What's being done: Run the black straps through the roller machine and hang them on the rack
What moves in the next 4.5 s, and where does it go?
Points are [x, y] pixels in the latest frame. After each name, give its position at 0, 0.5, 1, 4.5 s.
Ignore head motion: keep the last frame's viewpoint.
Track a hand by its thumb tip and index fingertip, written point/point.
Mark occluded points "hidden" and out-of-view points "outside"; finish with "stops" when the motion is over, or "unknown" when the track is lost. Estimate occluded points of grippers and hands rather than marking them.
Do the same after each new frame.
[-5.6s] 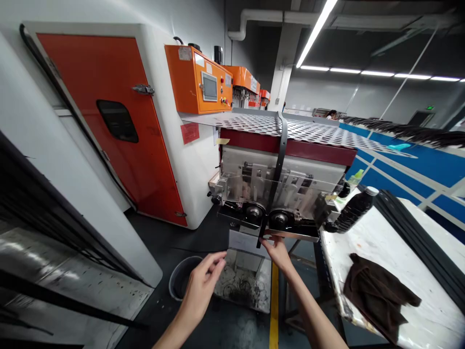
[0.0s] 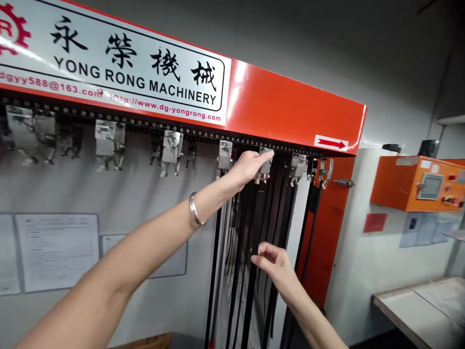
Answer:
long black strap: [254, 267] [251, 252] [251, 254] hidden
left hand: [274, 153]/[272, 168] [272, 151]/[273, 166] [272, 177]/[262, 175] unknown
right hand: [253, 257]/[260, 261] [252, 234]/[257, 239] [252, 230]/[258, 235] unknown

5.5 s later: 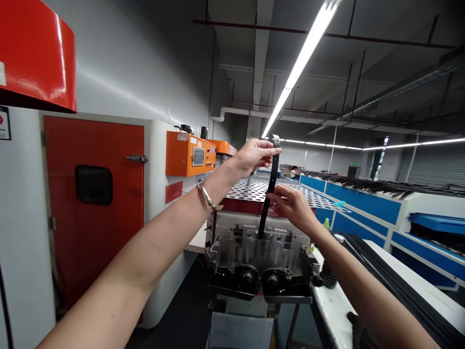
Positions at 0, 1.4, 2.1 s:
long black strap: [275, 170] [269, 214] [269, 220]
left hand: [284, 153]/[279, 156] [272, 215]/[266, 219] outside
right hand: [268, 196]/[271, 203] [277, 303]/[281, 316] [262, 331]/[262, 330]

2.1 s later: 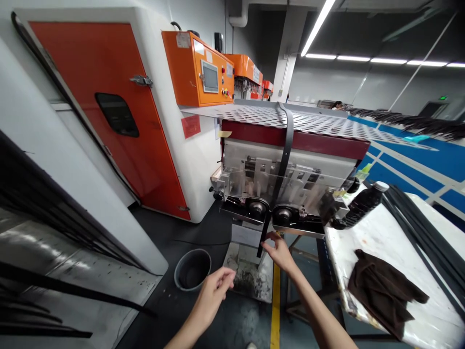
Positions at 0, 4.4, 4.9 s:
long black strap: [286, 157] outside hidden
right hand: [262, 243]/[263, 242] outside/[160, 342] unknown

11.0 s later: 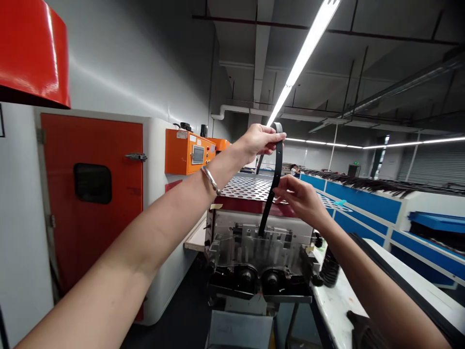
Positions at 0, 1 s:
long black strap: [278, 165] [269, 201]
left hand: [288, 138]/[282, 145] [276, 191]/[268, 197]
right hand: [274, 192]/[277, 193] [267, 228]/[271, 231]

